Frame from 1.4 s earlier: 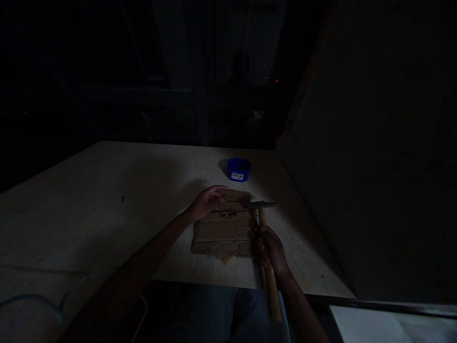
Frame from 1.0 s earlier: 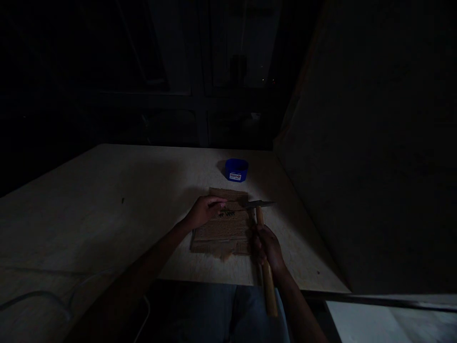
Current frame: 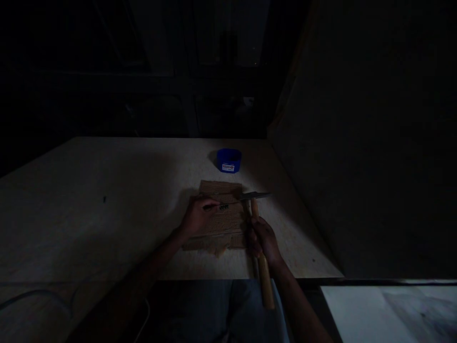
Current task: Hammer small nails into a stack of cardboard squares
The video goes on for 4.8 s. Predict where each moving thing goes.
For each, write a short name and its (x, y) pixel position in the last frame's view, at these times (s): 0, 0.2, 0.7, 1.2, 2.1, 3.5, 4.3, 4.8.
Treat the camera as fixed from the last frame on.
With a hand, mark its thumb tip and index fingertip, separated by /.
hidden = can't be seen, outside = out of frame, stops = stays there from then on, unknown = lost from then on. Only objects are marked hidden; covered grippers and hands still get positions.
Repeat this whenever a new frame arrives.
wooden-handled hammer: (260, 240) (260, 241) (260, 241) (260, 240) (251, 237) (238, 238) (248, 240) (261, 248)
right hand: (253, 218)/(252, 225) (253, 218)/(252, 224) (253, 218)/(253, 225) (253, 218)/(254, 226) (241, 222)/(243, 236) (226, 225)/(227, 235) (240, 225)/(243, 235) (256, 229)/(256, 239)

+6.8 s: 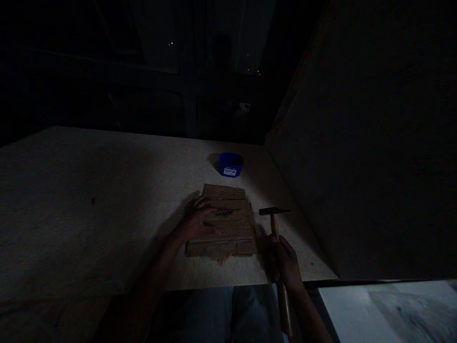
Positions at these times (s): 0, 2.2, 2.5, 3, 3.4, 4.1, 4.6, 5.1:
wooden-handled hammer: (278, 257) (280, 252) (279, 262) (278, 260) (277, 258) (276, 258) (276, 260) (255, 254)
small dark nail: (93, 201) hidden hidden (218, 214) (217, 214) (214, 214) stops
left hand: (218, 234)/(217, 211) (71, 206)/(78, 203) (142, 191)/(145, 188) (214, 216)/(218, 213) (215, 217)/(219, 214) (215, 217)/(220, 214) (216, 218)/(220, 213) (216, 218)/(219, 209)
right hand: (273, 237)/(272, 247) (273, 242)/(272, 249) (270, 241)/(272, 250) (271, 239)/(272, 245) (268, 238)/(271, 245) (268, 239)/(271, 246) (268, 243)/(270, 249) (242, 245)/(243, 250)

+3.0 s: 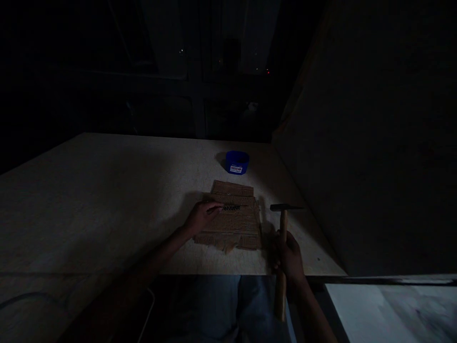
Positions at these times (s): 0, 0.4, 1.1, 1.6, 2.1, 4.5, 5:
wooden-handled hammer: (282, 252) (281, 249) (280, 250) (279, 252) (257, 242) hidden hidden
right hand: (274, 231)/(276, 238) (272, 230)/(275, 238) (272, 231)/(275, 239) (271, 235)/(274, 241) (245, 234)/(246, 239) unknown

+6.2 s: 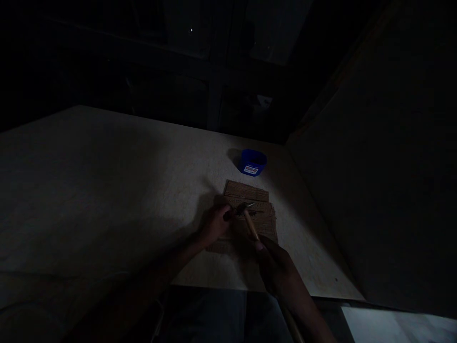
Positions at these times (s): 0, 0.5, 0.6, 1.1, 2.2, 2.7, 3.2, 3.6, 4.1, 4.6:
wooden-handled hammer: (261, 251) (257, 253) (259, 252) (268, 252) (305, 275) (312, 284) (377, 326) (338, 316) (261, 228) (305, 253)
stack of cardboard squares: (243, 220) (243, 220) (243, 220) (243, 220) (243, 220) (248, 222) (277, 223) (305, 225) stops
left hand: (232, 218)/(232, 218) (229, 219)/(232, 218) (230, 218)/(232, 218) (232, 218)/(231, 219) (236, 218)/(236, 206) (235, 228)/(225, 204) unknown
right hand: (256, 244)/(246, 242) (251, 242)/(240, 240) (254, 243)/(242, 239) (261, 242)/(249, 240) (302, 254)/(296, 256) (310, 263)/(298, 261) (374, 313)/(343, 287) (337, 321)/(324, 290) (255, 220)/(254, 210) (298, 237)/(293, 225)

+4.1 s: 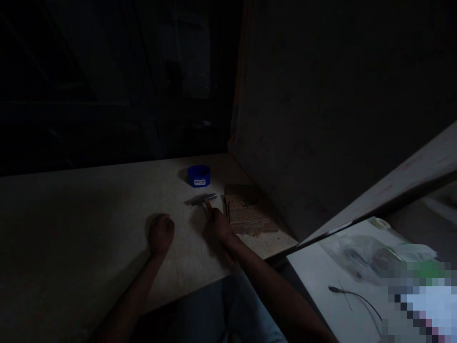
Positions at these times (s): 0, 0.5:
wooden-handled hammer: (217, 227) (246, 230)
left hand: (169, 220)/(170, 217) (191, 219)/(192, 213)
right hand: (210, 223)/(207, 215) (236, 220)/(235, 213)

